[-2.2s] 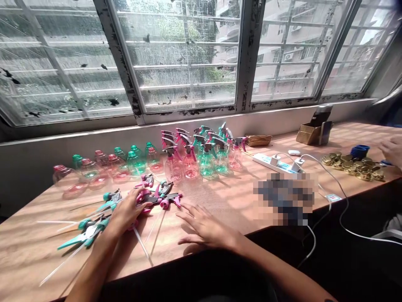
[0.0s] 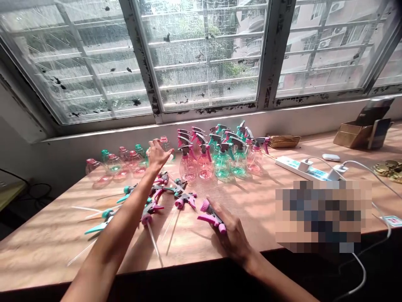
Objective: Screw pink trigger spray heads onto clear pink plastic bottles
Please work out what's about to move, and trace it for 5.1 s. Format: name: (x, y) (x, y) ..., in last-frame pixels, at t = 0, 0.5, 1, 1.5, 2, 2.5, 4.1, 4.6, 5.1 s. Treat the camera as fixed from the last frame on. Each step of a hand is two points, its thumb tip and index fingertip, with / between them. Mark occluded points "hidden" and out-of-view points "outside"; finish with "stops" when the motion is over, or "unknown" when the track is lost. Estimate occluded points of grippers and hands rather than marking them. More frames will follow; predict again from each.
pink and grey trigger spray head: (214, 218) (239, 226) (240, 217) (288, 198) (236, 216) (238, 220) stops
clear pink plastic bottle: (166, 152) (196, 194) (168, 192) (191, 233) (199, 237) (198, 234) (194, 233) (199, 231) (199, 233)
left hand: (171, 147)/(161, 140) (195, 184)/(201, 185) (176, 186)/(175, 178) (203, 244)/(196, 216) (192, 242)/(193, 222) (201, 256)/(184, 205) (236, 299)/(220, 219) (197, 240)/(186, 206) (182, 228)/(185, 206)
right hand: (212, 222)/(205, 201) (230, 224)/(235, 211) (230, 215)/(232, 204) (278, 195)/(275, 198) (231, 219)/(225, 219) (220, 232)/(223, 218) (220, 230)/(220, 218) (222, 225)/(224, 218) (222, 227)/(226, 223)

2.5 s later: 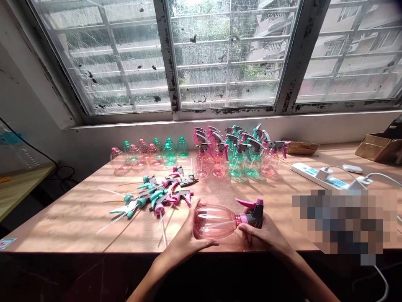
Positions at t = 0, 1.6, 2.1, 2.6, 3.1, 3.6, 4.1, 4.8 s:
pink and grey trigger spray head: (254, 216) (259, 215) (257, 214) (258, 215) (260, 211) (260, 209) (259, 210) (263, 207)
clear pink plastic bottle: (215, 223) (211, 222) (217, 220) (218, 222) (220, 222) (221, 222) (221, 225) (226, 221)
left hand: (217, 244)/(201, 197) (259, 279)/(246, 208) (215, 228)/(202, 198) (202, 216)/(201, 197) (220, 247)/(204, 197) (215, 235)/(204, 197) (210, 226)/(207, 200) (198, 228)/(205, 213)
right hand: (237, 224)/(238, 213) (236, 222)/(235, 212) (240, 217)/(239, 212) (240, 219)/(242, 217) (242, 214)/(245, 218) (244, 213)/(243, 214) (243, 213)/(244, 219) (245, 209)/(250, 219)

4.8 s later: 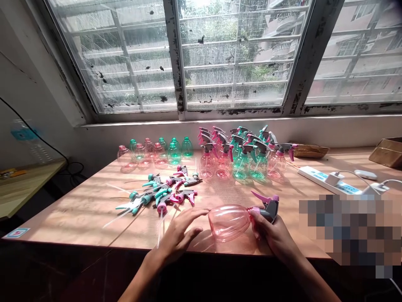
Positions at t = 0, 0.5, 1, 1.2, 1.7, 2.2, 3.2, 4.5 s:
pink and grey trigger spray head: (268, 210) (265, 211) (264, 215) (263, 213) (264, 213) (265, 214) (263, 215) (262, 216)
left hand: (202, 227)/(209, 213) (168, 197)/(179, 200) (217, 243)/(204, 196) (218, 247)/(207, 198) (214, 230)/(209, 202) (209, 224)/(209, 200) (213, 230)/(211, 202) (211, 232)/(209, 202)
right hand: (250, 211)/(254, 221) (247, 213)/(249, 218) (246, 219)/(247, 218) (246, 217)/(249, 219) (247, 217)/(247, 217) (248, 218)/(247, 219) (247, 220)/(247, 219) (245, 222)/(246, 220)

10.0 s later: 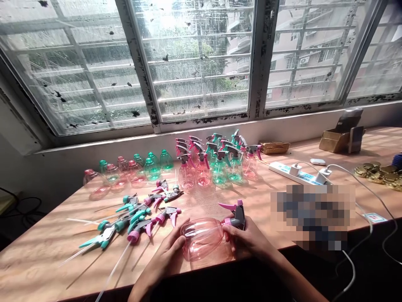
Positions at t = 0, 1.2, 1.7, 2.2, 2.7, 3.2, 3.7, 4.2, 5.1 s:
clear pink plastic bottle: (202, 237) (202, 237) (202, 237) (202, 240) (204, 236) (202, 233) (203, 229) (208, 224) (205, 226)
left hand: (184, 232)/(189, 217) (195, 269)/(187, 218) (196, 266)/(187, 216) (180, 239)/(186, 219) (198, 263)/(188, 218) (190, 253)/(186, 218) unknown
right hand: (223, 225)/(225, 228) (224, 227)/(224, 224) (223, 225)/(225, 226) (222, 231)/(223, 226) (223, 226)/(226, 223) (224, 231)/(224, 227) (225, 226)/(224, 221) (229, 217)/(233, 227) (226, 222)/(226, 220)

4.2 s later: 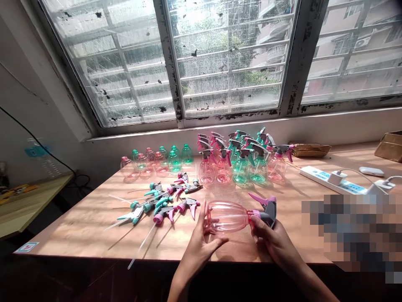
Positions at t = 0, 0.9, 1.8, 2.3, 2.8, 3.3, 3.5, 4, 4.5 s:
left hand: (225, 235)/(204, 200) (220, 229)/(207, 204) (224, 232)/(202, 201) (222, 233)/(209, 205) (222, 233)/(208, 203) (220, 234)/(209, 206) (224, 237)/(204, 201) (223, 235)/(204, 201) (222, 234)/(206, 204)
right hand: (251, 215)/(253, 226) (247, 220)/(247, 217) (249, 218)/(249, 223) (248, 219)/(248, 222) stops

